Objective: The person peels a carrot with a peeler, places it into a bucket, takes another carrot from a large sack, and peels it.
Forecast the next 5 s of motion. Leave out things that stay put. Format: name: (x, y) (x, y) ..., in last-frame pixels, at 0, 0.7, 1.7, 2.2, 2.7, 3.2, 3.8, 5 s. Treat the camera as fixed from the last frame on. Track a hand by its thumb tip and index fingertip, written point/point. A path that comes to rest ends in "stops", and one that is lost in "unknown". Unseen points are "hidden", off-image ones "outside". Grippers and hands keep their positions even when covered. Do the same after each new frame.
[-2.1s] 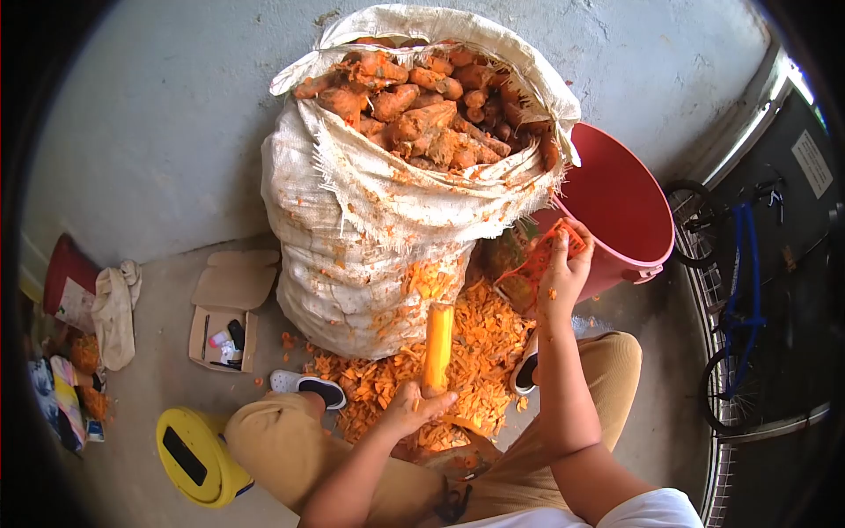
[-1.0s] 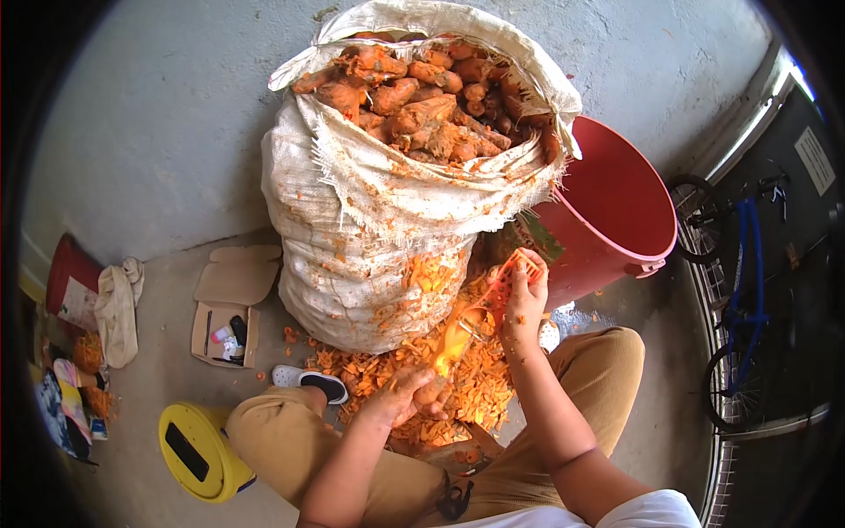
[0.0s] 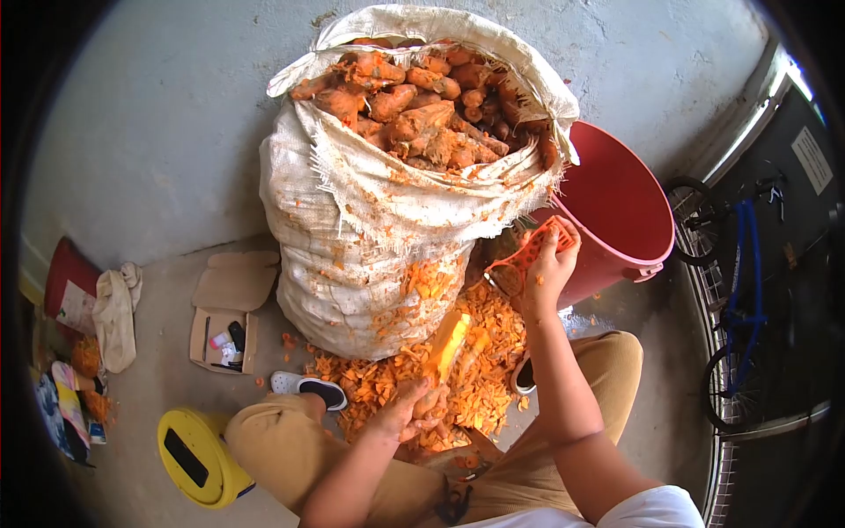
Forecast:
large carrot: (442, 356) (437, 365) (440, 364) (451, 369) (439, 376) (423, 374) (430, 365) (422, 358)
orange plastic peeler: (528, 253) (470, 305) (519, 257) (509, 285) (477, 308) (465, 304) (491, 315) (496, 319)
left hand: (421, 376)/(442, 393) (410, 365)/(434, 392) (407, 388)/(436, 407) (447, 405)/(452, 398) (442, 386)/(448, 376) (441, 375)/(429, 363) (440, 376)/(426, 369) (432, 367)/(423, 355)
right hand: (555, 226)/(559, 222) (495, 272)/(498, 259) (546, 218)/(546, 213) (528, 249)/(525, 241) (492, 266)/(487, 256) (489, 267)/(492, 260) (501, 290)/(503, 291) (506, 294)/(505, 293)

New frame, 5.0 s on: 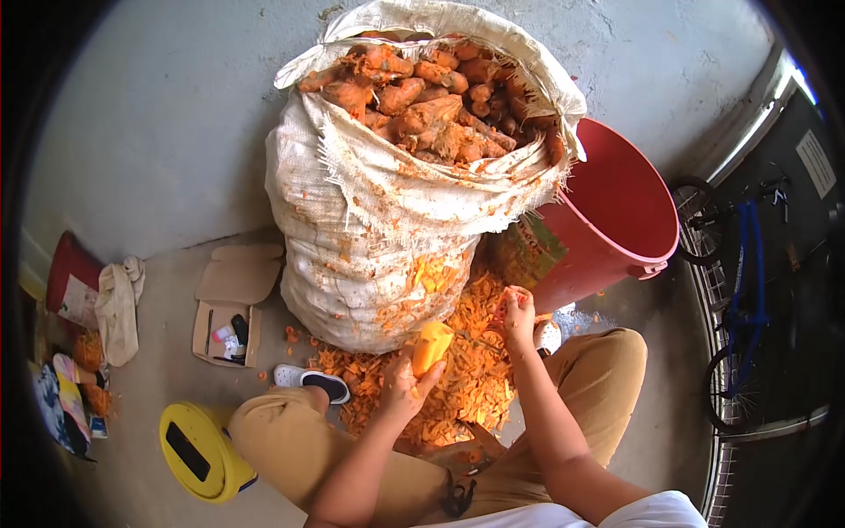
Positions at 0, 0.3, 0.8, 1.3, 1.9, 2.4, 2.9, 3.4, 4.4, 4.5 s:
large carrot: (428, 351) (429, 354) (417, 356) (425, 362) (444, 350) (442, 351) (445, 348) (392, 335) (432, 355) (437, 354)
orange plastic peeler: (502, 314) (475, 300) (504, 289) (507, 305) (508, 299) (501, 301) (516, 302) (450, 363) (498, 307) (492, 309)
left hand: (438, 361)/(429, 348) (441, 362)/(434, 352) (423, 365)/(428, 368) (430, 361)/(429, 355) (451, 378)/(436, 341) (433, 373)/(425, 348) (441, 369)/(430, 345) (415, 349)/(404, 331) (440, 385)/(441, 345) (443, 385)/(443, 346)
right hand: (511, 289)/(510, 287) (506, 265)/(502, 261) (518, 261)/(516, 259) (521, 280)/(517, 277) (533, 269)/(528, 264) (533, 273)/(533, 265) (531, 269)/(528, 266) (441, 332)/(430, 336) (515, 272)/(511, 273) (512, 272)/(506, 271)

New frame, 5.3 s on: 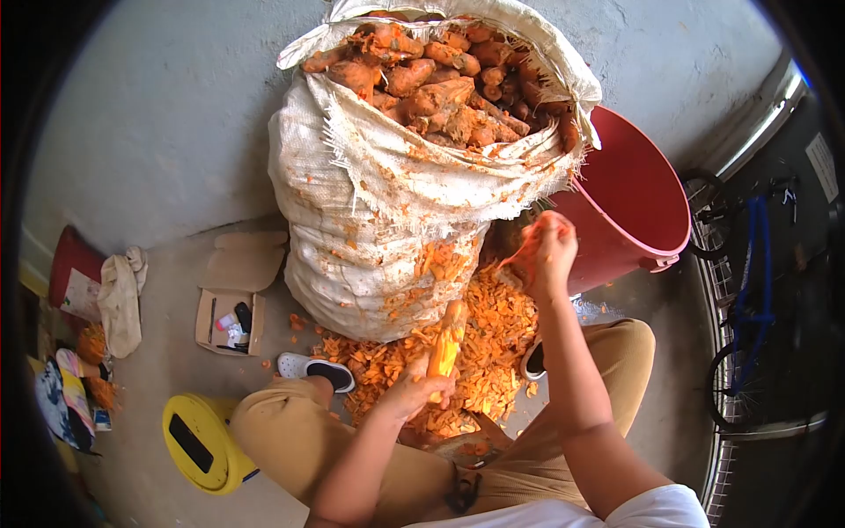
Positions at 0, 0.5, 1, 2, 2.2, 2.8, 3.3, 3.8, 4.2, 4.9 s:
large carrot: (446, 348) (459, 355) (450, 366) (453, 351) (454, 358) (451, 368) (452, 359) (455, 355) (460, 356) (461, 360)
orange plastic peeler: (526, 252) (486, 284) (470, 307) (485, 310) (529, 274) (471, 313) (551, 242) (544, 276) (519, 277) (491, 302)
left hand: (453, 382)/(458, 356) (463, 392)/(471, 360) (458, 384)/(461, 367) (458, 383)/(463, 364) (457, 394)/(465, 368) (459, 393)/(459, 380) (451, 400)/(455, 384) (458, 388)/(455, 375) (464, 391)/(462, 383) (469, 388)/(470, 381)
right hand: (553, 212)/(545, 216) (508, 247)/(505, 248) (489, 273)/(485, 269) (509, 264)/(504, 261) (560, 246)/(555, 245) (491, 283)/(492, 278) (582, 209)/(576, 207) (582, 251)/(576, 250) (547, 248)/(544, 246) (513, 269)/(511, 263)

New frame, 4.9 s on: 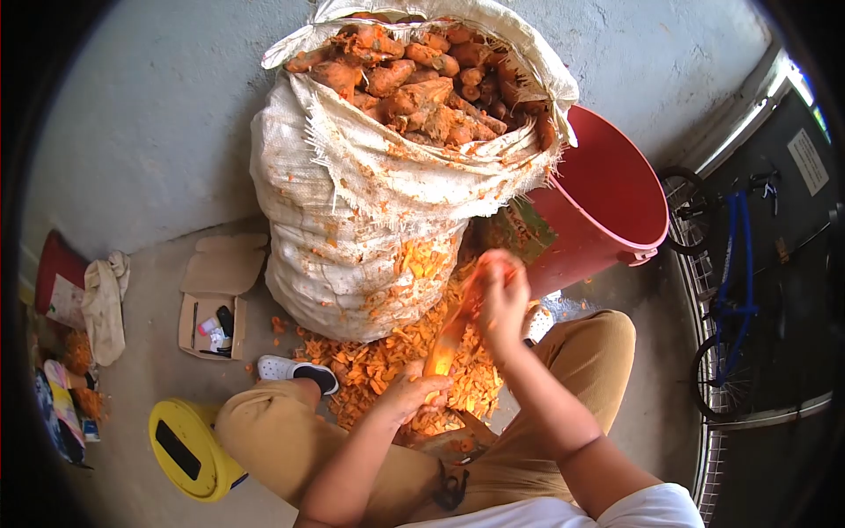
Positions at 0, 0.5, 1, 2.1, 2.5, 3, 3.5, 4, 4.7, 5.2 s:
large carrot: (442, 354) (443, 350) (430, 353) (419, 365) (413, 361) (435, 340) (435, 351) (445, 356) (456, 347) (452, 350)
orange plastic peeler: (470, 296) (535, 241) (482, 289) (452, 314) (448, 310) (510, 283) (505, 291) (526, 257) (494, 259) (472, 289)
left hand: (452, 381)/(453, 375) (449, 386)/(446, 374) (442, 369)/(422, 349) (429, 370)/(416, 354) (416, 375)/(409, 347) (441, 370)/(422, 354) (424, 356)/(443, 361) (425, 363)/(451, 379) (433, 352)/(463, 367) (461, 368)/(464, 355)
right hand: (491, 262)/(489, 257) (568, 213)/(561, 212) (507, 256)/(504, 251) (473, 283)/(471, 280) (478, 276)/(477, 272) (533, 260)/(528, 258) (532, 264)/(528, 260) (559, 223)/(553, 222) (519, 226)/(515, 226) (495, 252)/(491, 248)

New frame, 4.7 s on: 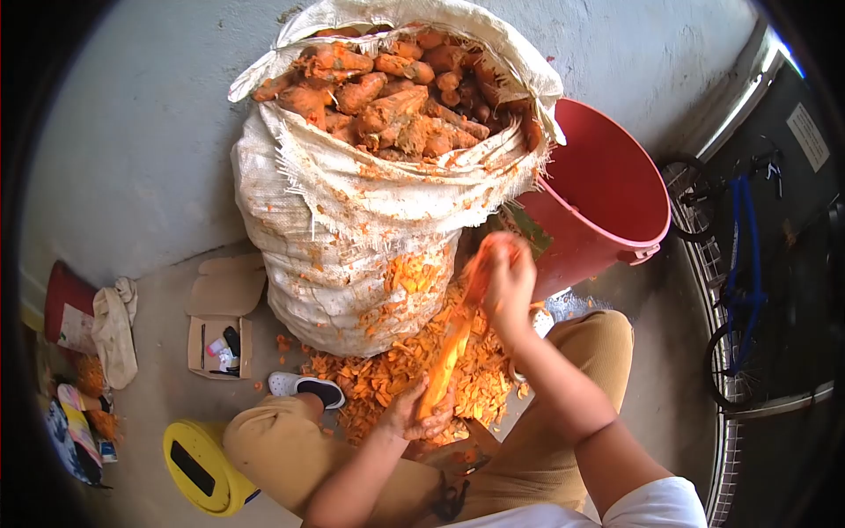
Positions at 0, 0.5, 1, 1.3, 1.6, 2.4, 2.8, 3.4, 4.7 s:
large carrot: (444, 367) (440, 370) (432, 371) (446, 342) (430, 348) (470, 322) (513, 298) (511, 308) (487, 344)
orange plastic peeler: (475, 277) (455, 308) (443, 317) (478, 272) (540, 240) (531, 260) (551, 251) (533, 255) (525, 251)
left hand: (421, 373)/(452, 387) (448, 389)/(454, 374) (449, 378)/(443, 364) (451, 371)/(443, 358) (434, 379)/(423, 371) (476, 331)/(470, 312) (504, 309)/(508, 288) (517, 317)/(511, 304) (494, 337)/(492, 335)
right hand: (499, 240)/(496, 241) (477, 269)/(474, 264) (460, 288)/(462, 279) (502, 240)/(503, 235) (574, 209)/(569, 206) (535, 235)/(530, 235) (561, 223)/(553, 223) (545, 219)/(536, 222) (534, 212)/(523, 221)

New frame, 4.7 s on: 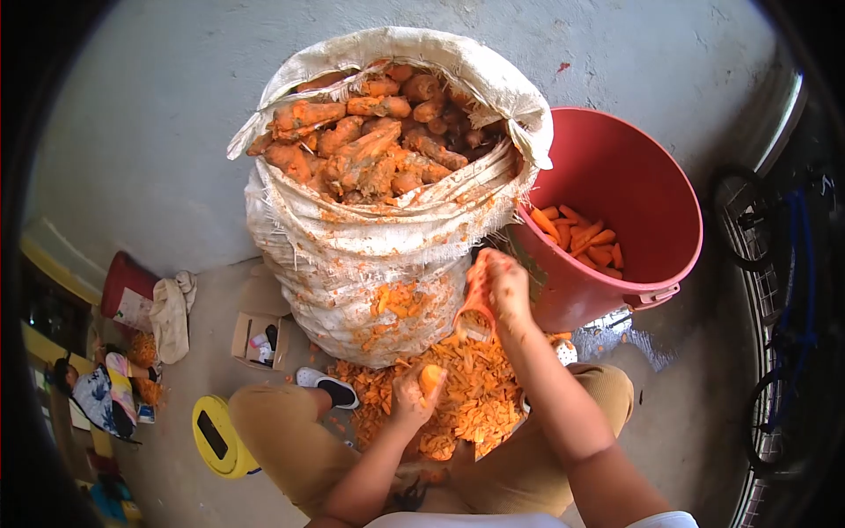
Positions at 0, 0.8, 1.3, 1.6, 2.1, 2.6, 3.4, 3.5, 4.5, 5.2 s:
large carrot: (429, 380) (456, 389) (478, 277) (516, 300) (507, 311) (610, 235) hidden hidden hidden hidden
orange plastic peeler: (477, 293) (494, 285) (481, 366) hidden hidden hidden hidden hidden hidden hidden
left hand: (439, 375)/(437, 373) (473, 395)/(469, 400) (441, 225)/(471, 244) (487, 253)/(512, 264) (474, 256)/(503, 274) (624, 246)/(619, 241) (748, 194)/(754, 170) (752, 194)/(756, 171) (412, 138)/(408, 124) (427, 122)/(412, 111)
right hand: (491, 252)/(478, 260) (511, 249)/(499, 253) (462, 324)/(461, 315) (472, 338)/(467, 325) (492, 324)/(490, 315) (470, 342)/(466, 330) (441, 360)/(449, 354) (442, 353)/(448, 346) (441, 356)/(449, 350) (449, 347)/(451, 341)

